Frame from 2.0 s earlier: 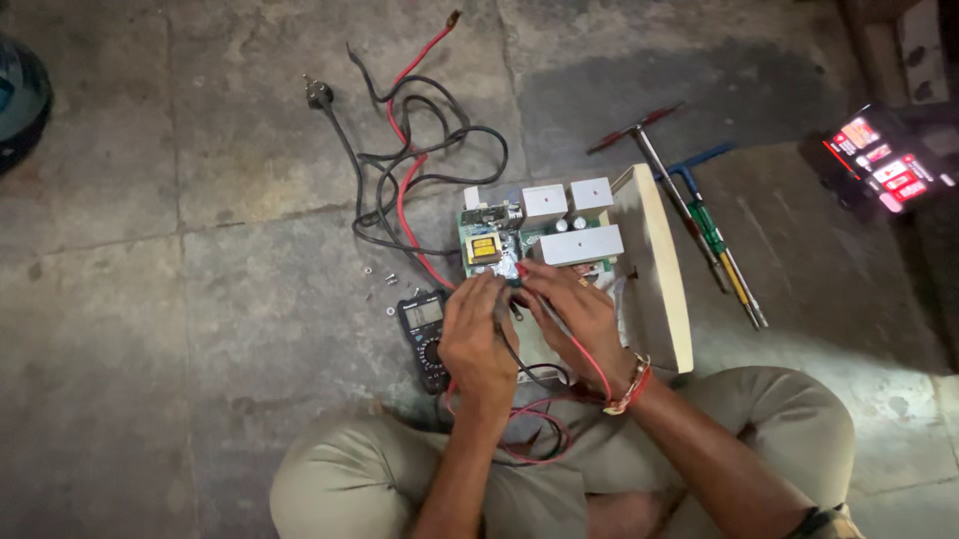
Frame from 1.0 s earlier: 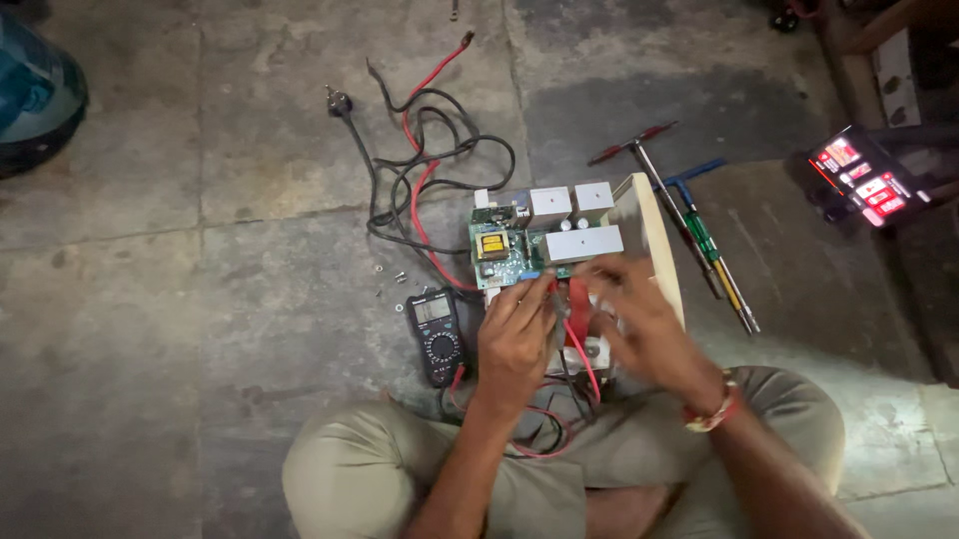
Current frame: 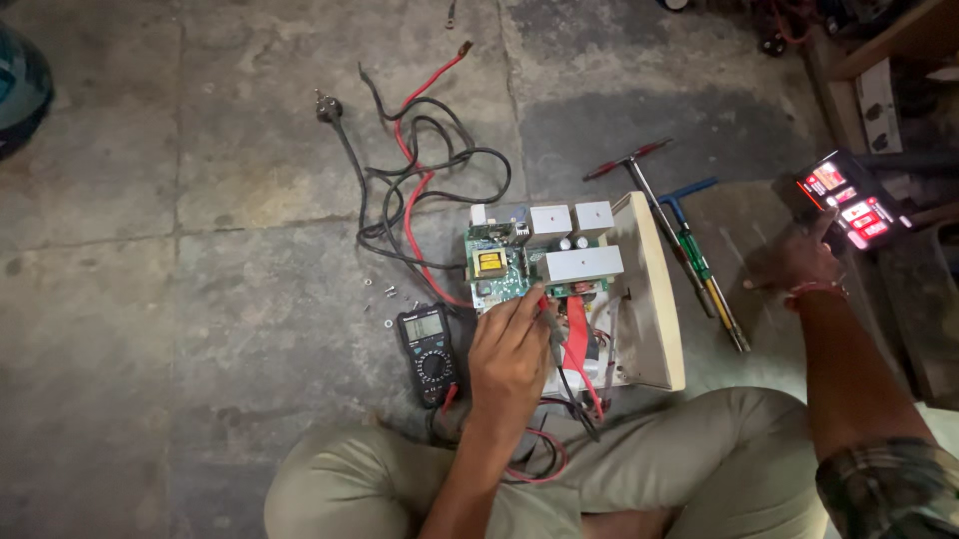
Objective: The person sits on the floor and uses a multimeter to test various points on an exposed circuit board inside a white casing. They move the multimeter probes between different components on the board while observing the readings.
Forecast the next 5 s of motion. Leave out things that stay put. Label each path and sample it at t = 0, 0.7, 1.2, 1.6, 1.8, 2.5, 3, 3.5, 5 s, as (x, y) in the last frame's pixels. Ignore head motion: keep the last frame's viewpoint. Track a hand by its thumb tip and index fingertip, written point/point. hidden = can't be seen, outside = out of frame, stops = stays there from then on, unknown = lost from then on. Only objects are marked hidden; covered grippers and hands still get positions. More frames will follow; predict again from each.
red multimeter probe: (551, 325) (551, 325) (552, 325) (549, 325) (550, 326) (553, 326) (579, 339) (620, 338) (600, 250)
black multimeter probe: (550, 344) (549, 344) (551, 344) (550, 343) (550, 345) (554, 349) (574, 351) (574, 348) (540, 262)
left hand: (549, 320)/(545, 312) (547, 327)/(543, 318) (548, 329)/(543, 318) (549, 329)/(544, 319) (548, 329)/(543, 316) (557, 326)/(549, 313) (568, 363)/(578, 331) (565, 358)/(581, 340) (547, 266)/(542, 244)
right hand: (741, 276)/(801, 219) (747, 288)/(758, 270) (745, 289)/(767, 261) (737, 287)/(786, 236) (745, 291)/(763, 265) (759, 238)/(775, 245) (593, 359)/(571, 320) (603, 343)/(615, 332) (580, 249)/(578, 243)

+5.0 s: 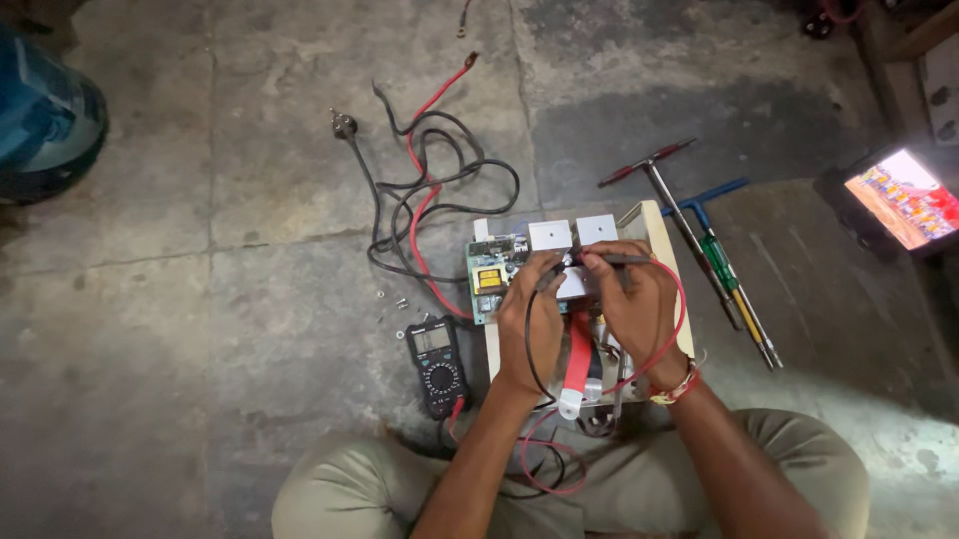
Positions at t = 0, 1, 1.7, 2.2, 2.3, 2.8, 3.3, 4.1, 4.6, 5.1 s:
left hand: (558, 278)/(550, 256) (555, 281)/(549, 259) (556, 280)/(550, 260) (570, 276)/(565, 263) stops

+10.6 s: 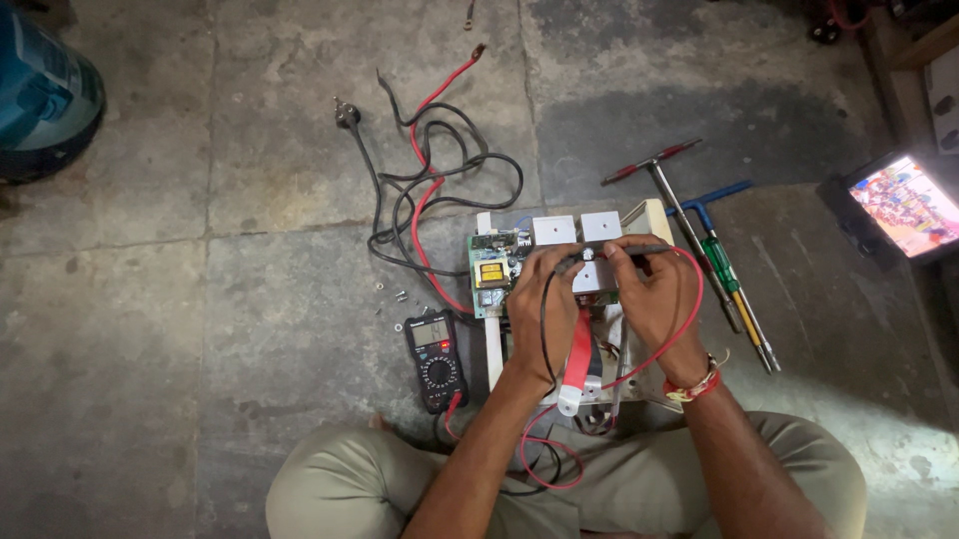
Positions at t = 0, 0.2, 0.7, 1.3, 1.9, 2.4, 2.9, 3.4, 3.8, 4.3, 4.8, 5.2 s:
red multimeter probe: (635, 249) (636, 250) (618, 255) stops
black multimeter probe: (566, 264) (552, 258) stops
left hand: (574, 265)/(573, 250) (562, 259)/(564, 251) (555, 258)/(552, 247) (554, 261)/(555, 249) stops
right hand: (612, 248)/(614, 245) (612, 247)/(613, 245) (595, 255)/(596, 246) stops

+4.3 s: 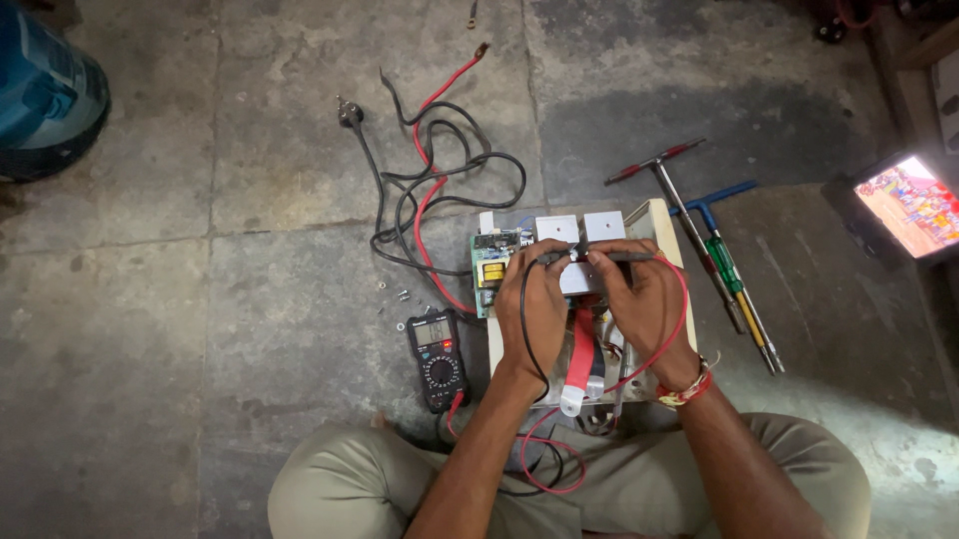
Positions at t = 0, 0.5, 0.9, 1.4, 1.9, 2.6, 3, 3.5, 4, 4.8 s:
red multimeter probe: (620, 256) (621, 257) (621, 256) (619, 262) (733, 255) (691, 326) (682, 334) (667, 322) (633, 280) (666, 202)
black multimeter probe: (550, 258) (550, 258) (551, 258) (553, 258) (494, 254) (490, 327) (453, 319) (459, 301) stops
green circuit board with heat sinks: (551, 266) (551, 266) (551, 266) (551, 266) (551, 266) (551, 266) (551, 266) (551, 266) (561, 265) (588, 261)
left hand: (554, 265)/(558, 255) (561, 262)/(560, 250) (558, 263)/(563, 252) (566, 259)/(563, 252) (514, 248)/(513, 236) (509, 324)/(508, 315) (484, 311)/(474, 304) (467, 292)/(474, 280) (470, 290)/(480, 279) (476, 291)/(489, 285)
right hand: (597, 257)/(597, 249) (599, 257)/(598, 251) (600, 256)/(599, 249) (594, 262)/(600, 250) (703, 237)/(698, 234) (669, 314)/(662, 299) (655, 316)/(654, 307) (618, 314)/(650, 291) (557, 286)/(621, 263) (617, 276)/(643, 207)

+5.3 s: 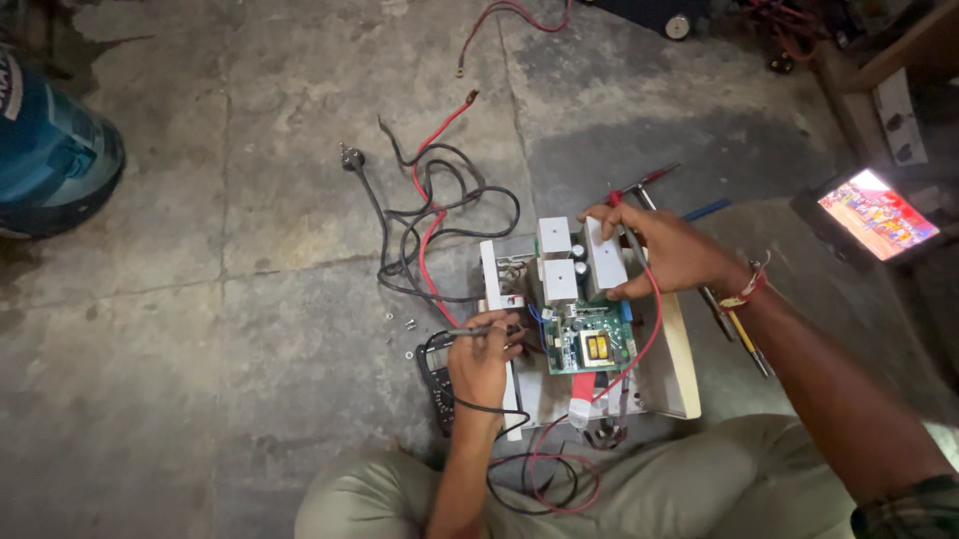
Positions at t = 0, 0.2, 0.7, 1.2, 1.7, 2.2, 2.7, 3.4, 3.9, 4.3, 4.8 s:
red multimeter probe: (628, 229) (626, 232) (627, 236) (625, 239) (729, 330) (652, 375) (653, 383) (654, 375) (690, 361) (684, 363) (678, 373)
black multimeter probe: (474, 331) (476, 332) (475, 333) (478, 332) (581, 379) (575, 369) (580, 370) (580, 374) stops
left hand: (498, 324)/(503, 314) (499, 326)/(504, 315) (497, 329)/(500, 316) (501, 324)/(500, 313) (602, 368)/(596, 359) (590, 365)/(583, 353) stops
right hand: (613, 296)/(607, 238) (610, 296)/(608, 239) (609, 296)/(606, 242) (610, 304)/(594, 239) (733, 324)/(685, 289) (629, 371)/(625, 350) (632, 378)/(626, 359) (629, 365)/(628, 346) (662, 347)/(660, 329) (653, 353)/(651, 344) (652, 364)/(646, 352)

